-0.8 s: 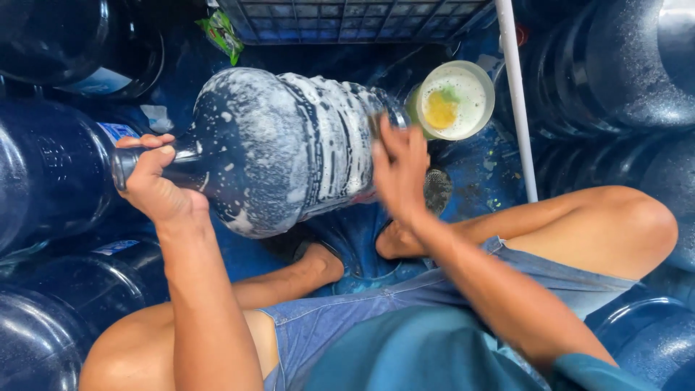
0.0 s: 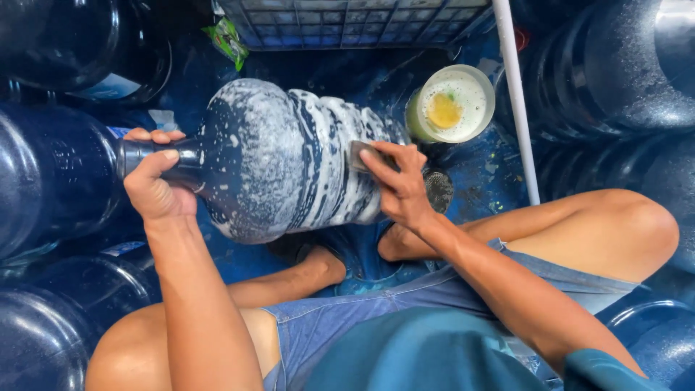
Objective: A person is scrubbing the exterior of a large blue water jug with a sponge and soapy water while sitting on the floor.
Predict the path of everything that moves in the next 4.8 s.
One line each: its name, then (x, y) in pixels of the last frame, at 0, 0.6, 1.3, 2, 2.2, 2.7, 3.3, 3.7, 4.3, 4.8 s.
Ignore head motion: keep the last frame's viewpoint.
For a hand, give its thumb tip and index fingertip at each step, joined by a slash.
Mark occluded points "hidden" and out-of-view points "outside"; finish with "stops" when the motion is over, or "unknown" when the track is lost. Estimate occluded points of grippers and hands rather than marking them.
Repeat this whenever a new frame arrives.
soapy blue water jug: (285, 161) (278, 163) (282, 177) (285, 158) (281, 150) (275, 156) (277, 160) (281, 167) (287, 160) (283, 178)
dark scrubbing sponge: (363, 156) (379, 129) (383, 141) (443, 105) (437, 98) (361, 109) (372, 170) (345, 106) (364, 105) (363, 135)
left hand: (167, 160)/(142, 139) (160, 144)/(139, 145) (165, 151)/(139, 145) (184, 165)/(144, 137) (171, 136)/(132, 134) (155, 143)/(134, 145) (159, 145)/(127, 143) (166, 146)/(138, 146) (211, 162)/(159, 141) (190, 146)/(153, 137)
right hand: (376, 170)/(362, 150) (387, 159)/(373, 132) (393, 154)/(376, 131) (447, 120)/(443, 103) (430, 119)/(437, 91) (375, 141)/(360, 110) (362, 189)/(369, 158) (355, 110)/(347, 101) (373, 111)/(366, 97) (372, 143)/(367, 133)

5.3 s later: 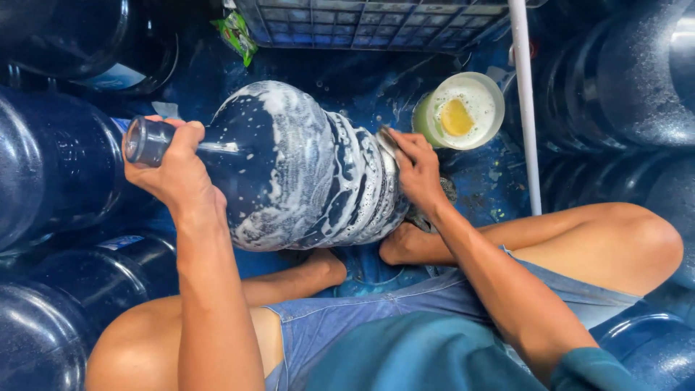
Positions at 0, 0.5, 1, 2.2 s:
soapy blue water jug: (291, 171) (280, 152) (275, 156) (354, 142)
dark scrubbing sponge: (388, 139) (359, 138) (366, 184) hidden
left hand: (189, 127)/(160, 119) (152, 122)/(139, 128) (139, 142)/(120, 163) (209, 163)/(227, 166)
right hand: (396, 156)/(385, 131) (372, 167)/(362, 146) (368, 202)/(359, 179) (502, 135)/(497, 85)

